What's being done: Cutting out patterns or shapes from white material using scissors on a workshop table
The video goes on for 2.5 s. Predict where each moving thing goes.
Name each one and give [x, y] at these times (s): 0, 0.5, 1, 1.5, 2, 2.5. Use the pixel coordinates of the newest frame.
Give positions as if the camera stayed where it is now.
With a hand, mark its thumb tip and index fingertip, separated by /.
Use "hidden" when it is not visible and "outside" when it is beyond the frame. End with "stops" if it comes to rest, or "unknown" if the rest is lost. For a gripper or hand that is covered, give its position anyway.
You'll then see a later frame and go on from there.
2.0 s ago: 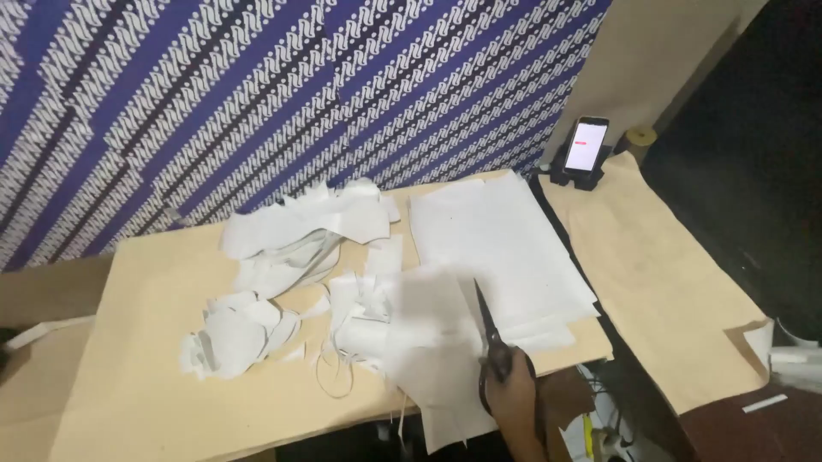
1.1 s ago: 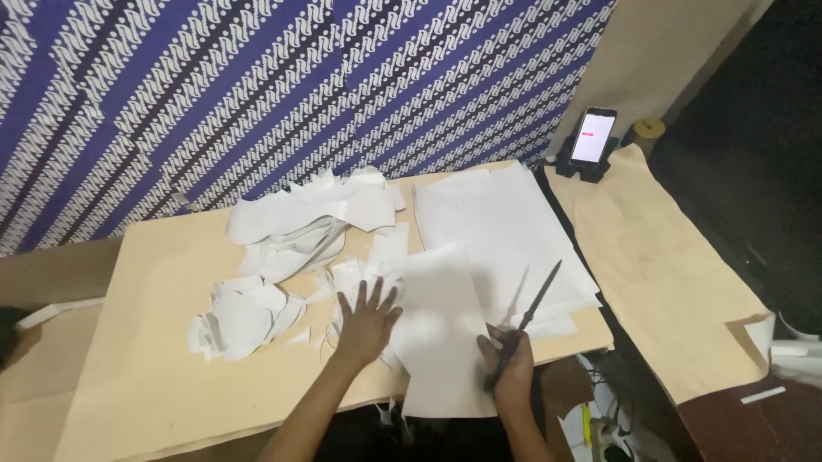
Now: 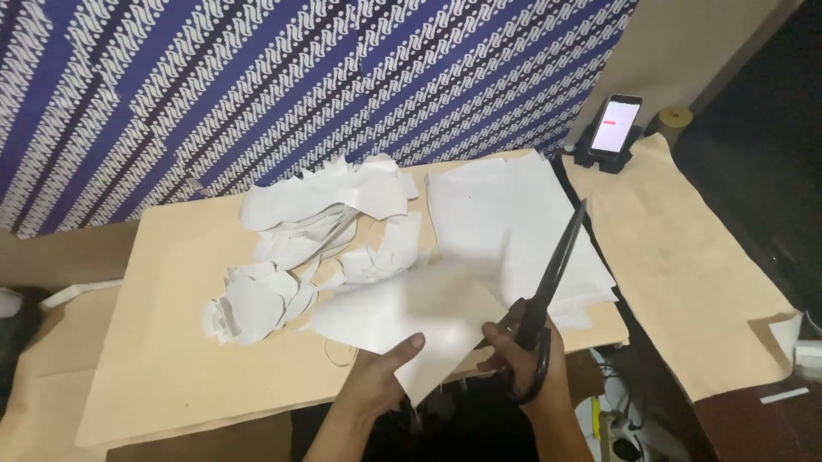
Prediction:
black scissors: [539, 311] [492, 355] [483, 381] [477, 386] [475, 390] [484, 394]
white sheet of material: [417, 323] [401, 284] [400, 290] [396, 287] [406, 302] [406, 296]
left hand: [420, 340]/[413, 299] [428, 315]/[412, 319] [376, 335]/[383, 318] [382, 336]/[375, 308] [403, 348]/[405, 297] [399, 346]/[399, 291]
right hand: [485, 328]/[508, 324] [496, 393]/[465, 367] [493, 417]/[470, 415] [484, 438]/[469, 430] [472, 401]/[456, 410] [473, 431]/[471, 439]

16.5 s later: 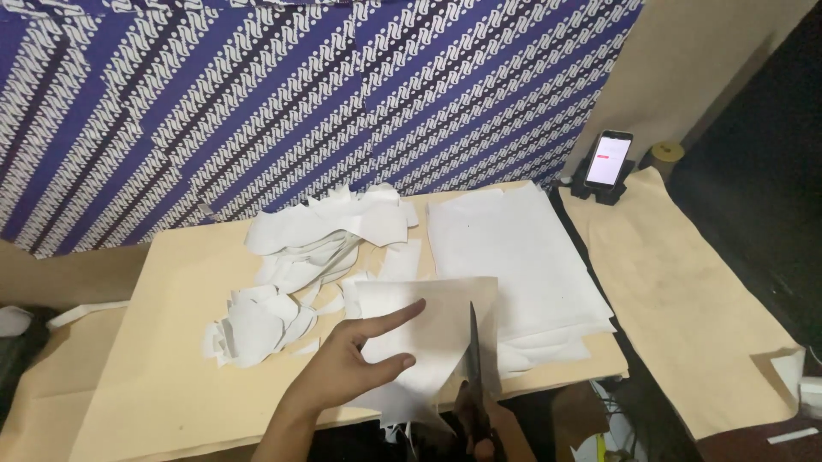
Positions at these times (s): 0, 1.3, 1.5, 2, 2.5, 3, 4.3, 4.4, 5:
black scissors: hidden [477, 370] [479, 363] [475, 358] [490, 331] [473, 321] [453, 384] stops
white sheet of material: [417, 340] [412, 345] [421, 346] [416, 343] [395, 339] [392, 332] [387, 301] [392, 302] [393, 309]
left hand: [410, 357]/[421, 306] [416, 358]/[428, 306] [419, 362]/[434, 311] [418, 351]/[431, 303] [398, 331]/[420, 316] [392, 344]/[411, 332] [420, 323]/[399, 297] [423, 326]/[401, 298] [429, 335]/[406, 304]

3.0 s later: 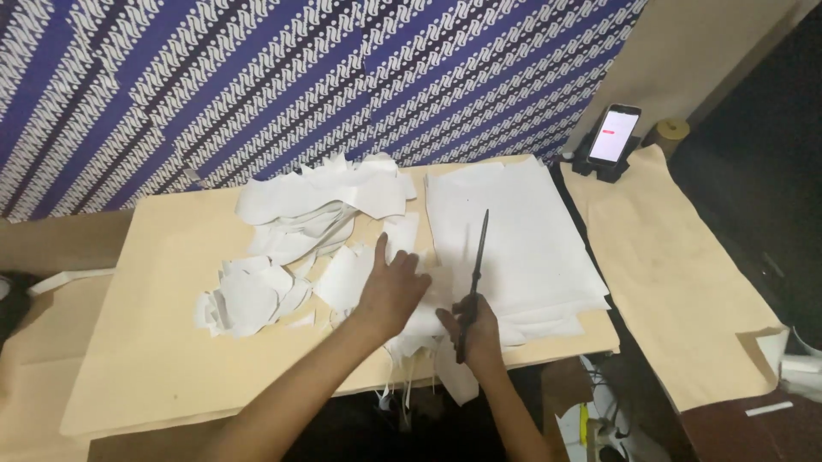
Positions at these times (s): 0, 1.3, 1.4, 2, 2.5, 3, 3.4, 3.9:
black scissors: [473, 295] [455, 358] [455, 357] [457, 355] [458, 349] [467, 350] [469, 347] [466, 343]
white sheet of material: [392, 305] [391, 275] [397, 276] [397, 283] [398, 283] [415, 297] stops
left hand: [392, 318]/[411, 306] [426, 299]/[403, 271] [429, 302]/[405, 273] [435, 311]/[410, 279] [436, 311]/[415, 282] [445, 325]/[427, 299] [447, 333]/[424, 305] [444, 333]/[422, 304]
right hand: [436, 313]/[453, 307] [453, 384]/[431, 376] [449, 381]/[432, 374] [454, 393]/[441, 356] [448, 388]/[448, 388] [457, 393]/[441, 369] [464, 385]/[449, 387] [453, 375]/[452, 391]

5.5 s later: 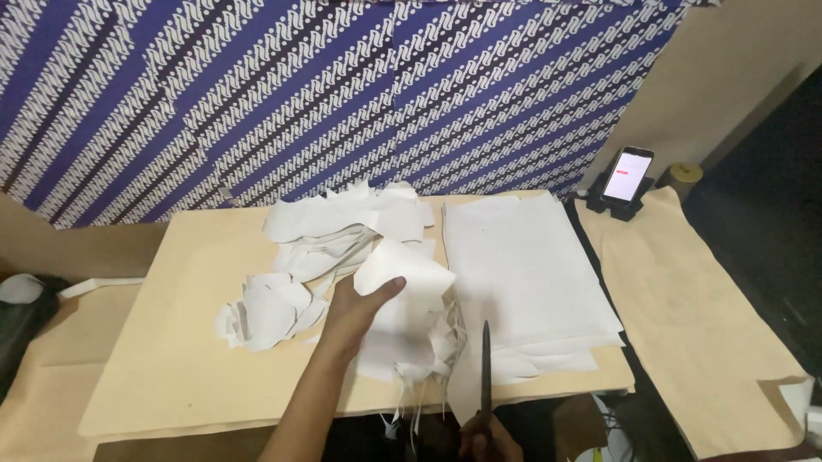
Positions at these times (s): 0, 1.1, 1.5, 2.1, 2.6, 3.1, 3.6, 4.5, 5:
black scissors: [485, 400] [519, 368] [490, 419] [466, 417] [467, 408] [463, 408] [464, 407] [466, 402] [470, 400]
white sheet of material: [402, 295] [430, 353] [386, 281] [417, 316] [414, 309] [414, 311] [415, 314] [425, 323] [429, 333]
left hand: [398, 275]/[388, 266] [430, 373]/[422, 318] [388, 319]/[376, 251] [412, 354]/[391, 269] [413, 345]/[391, 263] [416, 344]/[392, 265] [416, 344]/[391, 265] [424, 356]/[402, 273] [429, 368]/[409, 285]
right hand: [483, 429]/[464, 443] [527, 370]/[504, 364] [494, 448]/[482, 438] [454, 433]/[452, 425] outside/[456, 442] outside/[457, 430] [461, 458]/[452, 446] [461, 456]/[458, 450] [461, 436]/[460, 439]

